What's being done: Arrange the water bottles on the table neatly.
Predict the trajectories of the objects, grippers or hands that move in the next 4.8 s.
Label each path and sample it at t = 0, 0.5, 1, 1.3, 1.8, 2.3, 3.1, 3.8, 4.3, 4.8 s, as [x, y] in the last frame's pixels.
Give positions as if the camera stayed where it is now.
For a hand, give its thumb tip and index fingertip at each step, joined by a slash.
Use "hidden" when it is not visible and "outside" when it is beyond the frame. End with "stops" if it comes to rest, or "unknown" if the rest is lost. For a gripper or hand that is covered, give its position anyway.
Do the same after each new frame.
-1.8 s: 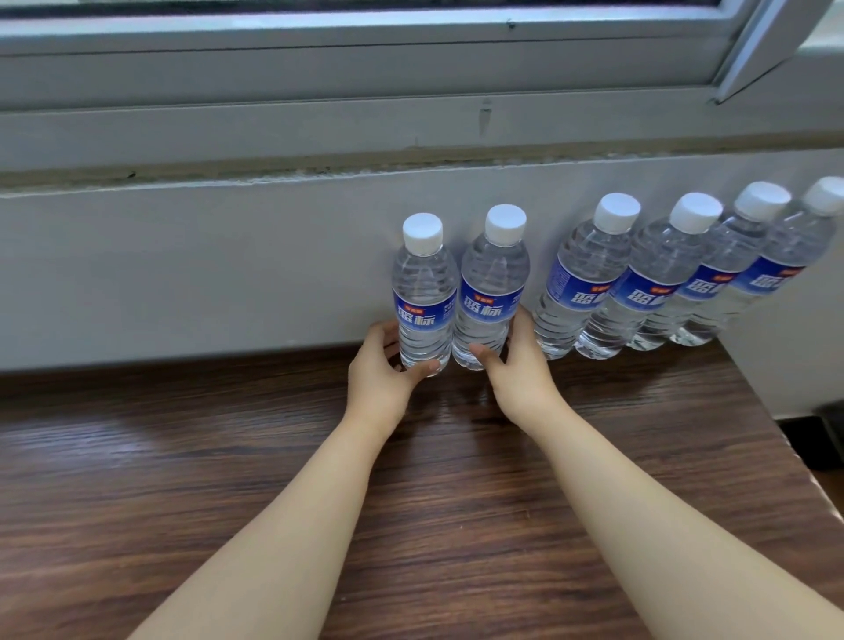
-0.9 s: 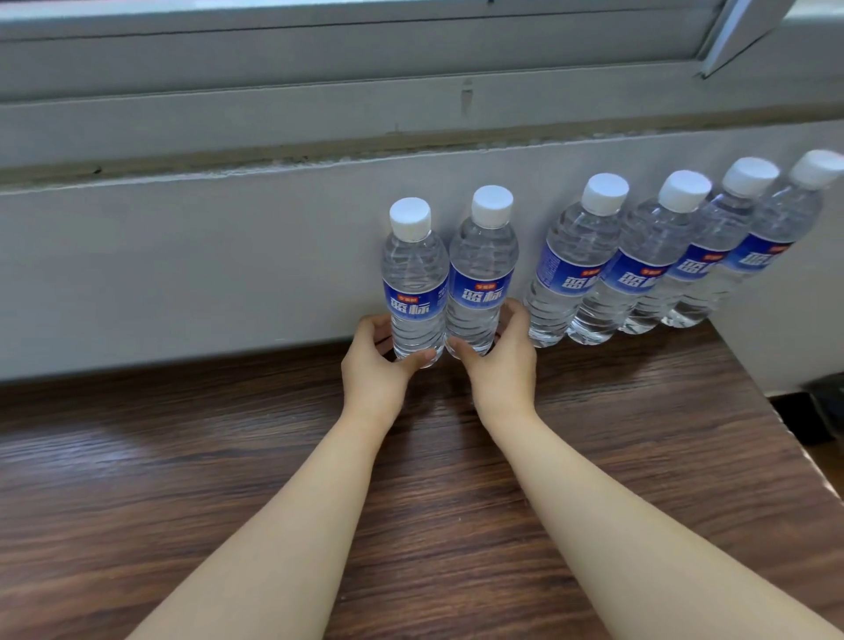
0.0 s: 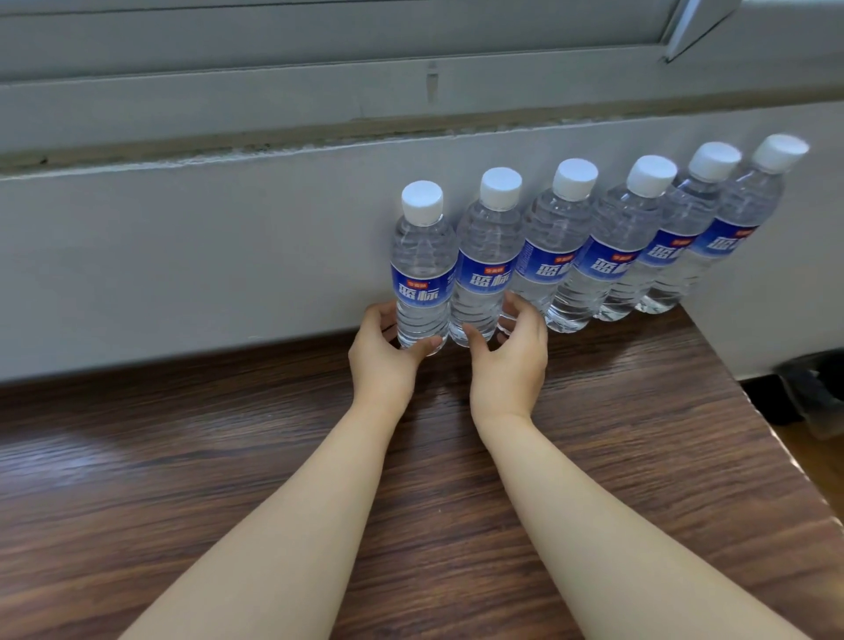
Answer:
water bottle with blue label: hidden hidden hidden outside outside outside outside [217, 361] [279, 317] [284, 298]
water bottle with blue label: hidden hidden hidden outside outside outside outside [310, 332] [340, 314] [341, 296]
left hand: [441, 339]/[405, 307] [444, 333]/[404, 308] [424, 353]/[381, 322] [285, 442]/[274, 419] outside outside outside [226, 407]/[191, 364] [292, 354]/[259, 313] [308, 332]/[264, 306]
right hand: [468, 324]/[505, 293] [472, 328]/[503, 295] [470, 348]/[491, 330] [364, 419]/[363, 395] outside outside outside [269, 374]/[296, 339] [305, 348]/[332, 307] [302, 333]/[334, 290]

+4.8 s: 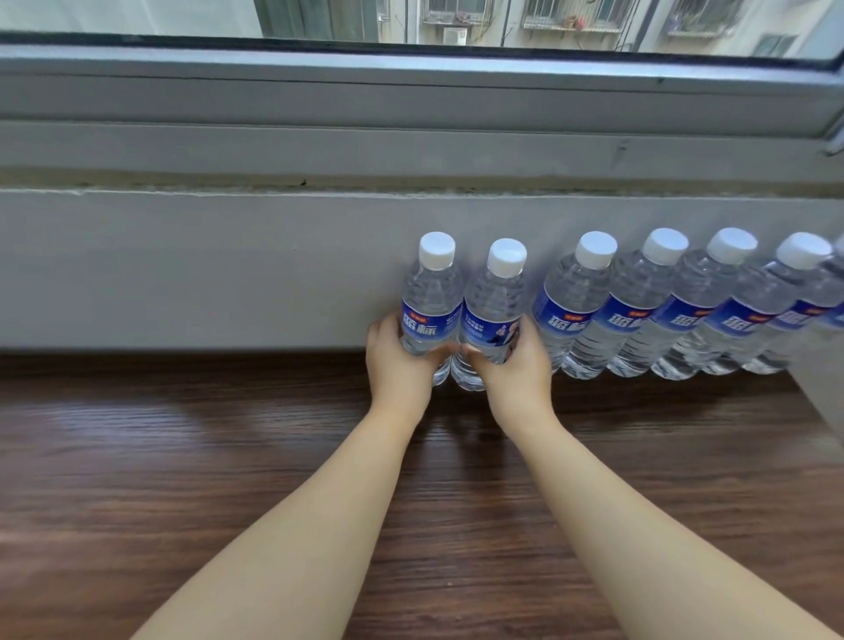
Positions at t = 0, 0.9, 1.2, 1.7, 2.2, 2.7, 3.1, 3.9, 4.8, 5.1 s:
water bottle with blue label: [430, 313] [433, 306] [434, 306] [432, 307] [431, 308] [431, 307] [432, 307] [440, 310] [448, 302] [450, 303]
water bottle with blue label: [491, 318] [494, 308] [496, 309] [492, 310] [494, 314] [496, 312] [493, 310] [502, 311] [507, 303] [508, 303]
left hand: [459, 346]/[427, 318] [445, 360]/[415, 324] [449, 359]/[418, 330] [447, 361]/[413, 326] [447, 362]/[414, 322] [447, 362]/[417, 327] [449, 363]/[418, 327] [454, 367]/[425, 329] [464, 362]/[432, 323] [466, 363]/[428, 334]
right hand: [457, 346]/[488, 312] [472, 358]/[497, 323] [455, 350]/[504, 321] [465, 353]/[504, 317] [472, 356]/[510, 321] [469, 353]/[512, 325] [454, 355]/[509, 328] [478, 366]/[509, 340] [488, 358]/[522, 346] [484, 363]/[521, 342]

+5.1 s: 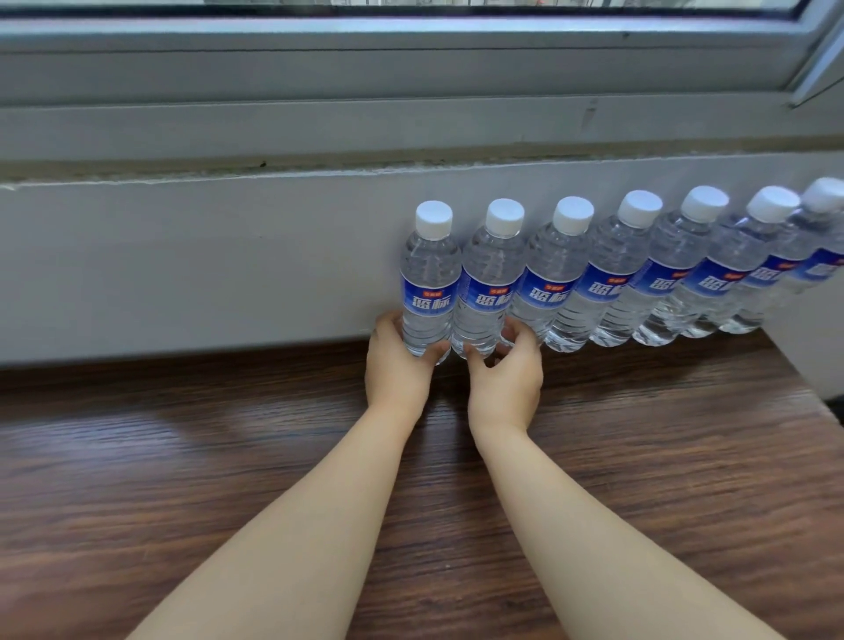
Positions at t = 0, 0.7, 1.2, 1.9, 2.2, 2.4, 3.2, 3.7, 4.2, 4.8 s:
water bottle with blue label: [430, 286] [460, 289] stops
water bottle with blue label: [488, 282] [512, 287] stops
water bottle with blue label: hidden outside outside outside outside outside [268, 346] [292, 317] [296, 308] [297, 306]
water bottle with blue label: hidden outside outside outside outside outside [360, 332] [363, 315] [357, 300] [361, 302]
left hand: [449, 344]/[409, 318] outside/[15, 617] outside outside outside outside [302, 381]/[265, 339] [325, 352]/[290, 310] [322, 341]/[290, 297] [322, 347]/[284, 316]
right hand: [468, 343]/[503, 319] [191, 546]/[178, 530] outside outside outside outside [335, 366]/[369, 330] [339, 344]/[367, 311] [333, 329]/[364, 295] [333, 332]/[372, 309]

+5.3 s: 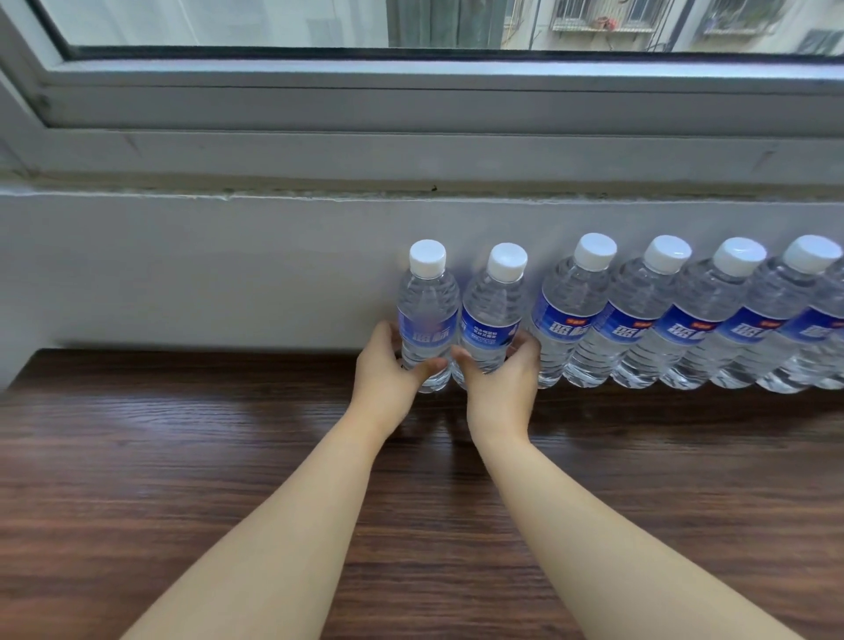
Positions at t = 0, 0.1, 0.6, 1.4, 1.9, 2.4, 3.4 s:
water bottle with blue label: [426, 319] [426, 319] [424, 320] [424, 321] [426, 318] [429, 318] [445, 311]
water bottle with blue label: [491, 319] [489, 318] [490, 320] [490, 321] [487, 319] [491, 317] [505, 311]
right hand: [453, 346]/[502, 329] [458, 344]/[502, 329] [453, 345]/[503, 320] [459, 350]/[506, 319] [453, 366]/[503, 331] [465, 365]/[501, 337] [492, 358]/[525, 340]

